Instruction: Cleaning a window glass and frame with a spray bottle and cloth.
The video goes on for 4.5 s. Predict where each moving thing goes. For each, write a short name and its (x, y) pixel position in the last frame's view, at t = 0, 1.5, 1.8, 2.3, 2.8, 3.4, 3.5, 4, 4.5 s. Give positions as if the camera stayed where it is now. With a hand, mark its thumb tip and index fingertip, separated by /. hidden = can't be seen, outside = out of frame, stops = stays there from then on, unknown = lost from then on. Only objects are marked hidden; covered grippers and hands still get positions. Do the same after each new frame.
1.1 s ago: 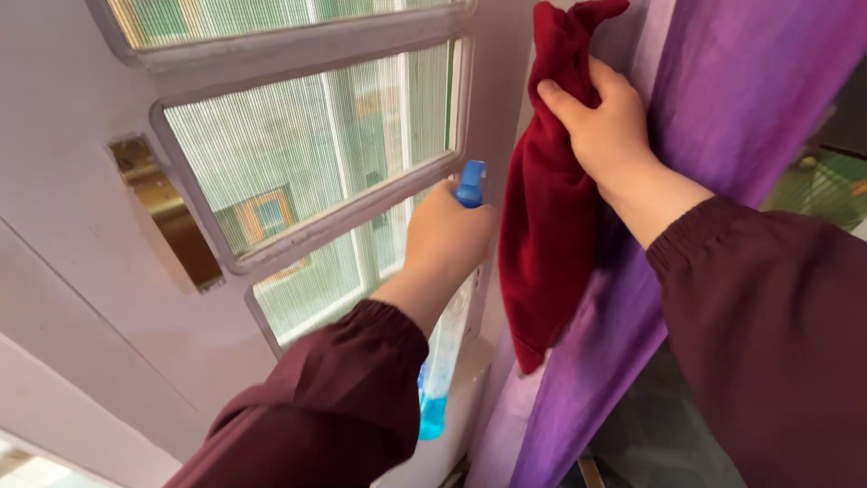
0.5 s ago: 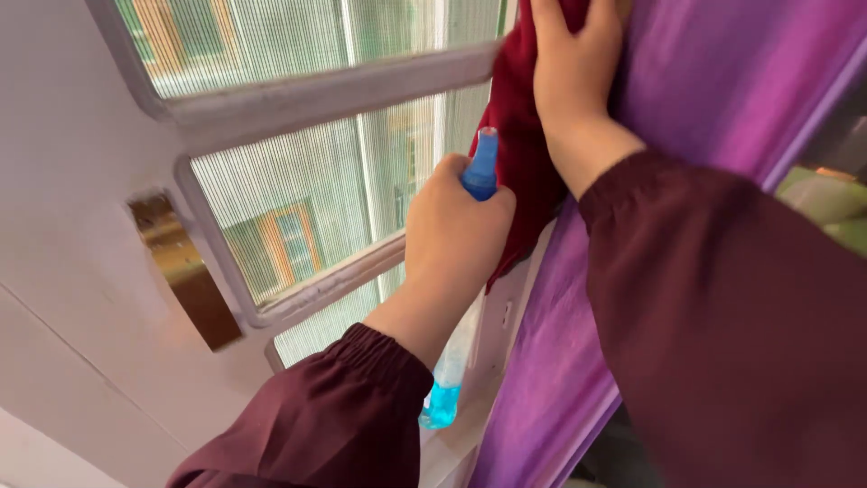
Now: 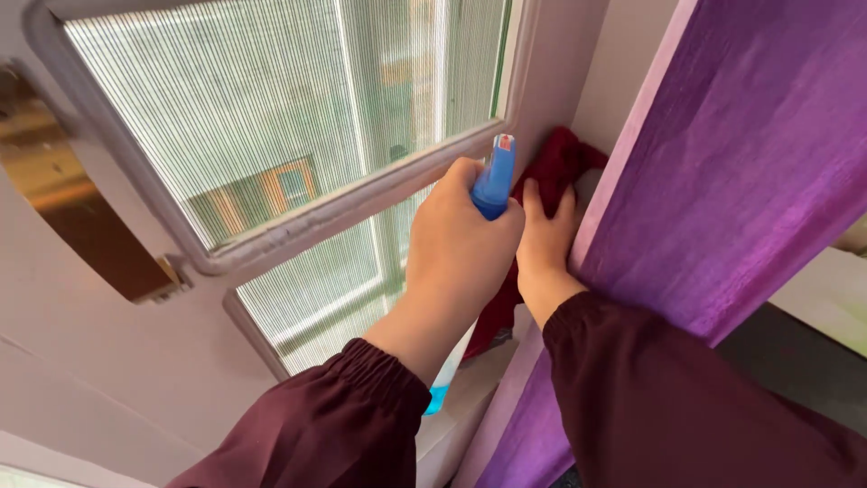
spray bottle with blue nozzle: (492, 192) (483, 246) (481, 246) (469, 245) (447, 274) (492, 320) (498, 335) (463, 335) (377, 385)
dark red cloth: (545, 183) (552, 186) (546, 185) (545, 215) (527, 194) (546, 292) (554, 323) (527, 346) (445, 373)
left hand: (507, 199)/(487, 186) (491, 262)/(465, 233) (490, 264)/(464, 237) (486, 253)/(456, 236) (458, 288)/(438, 262) (501, 347)/(482, 332) (503, 358)/(481, 346) (471, 356)/(444, 348) (381, 411)/(371, 394)
right hand: (529, 175)/(566, 168) (521, 218)/(572, 195) (520, 207)/(570, 187) (518, 246)/(568, 227) (507, 203)/(557, 181) (538, 302)/(533, 303) (547, 296)/(541, 294) (518, 304)/(512, 296) (417, 387)/(407, 386)

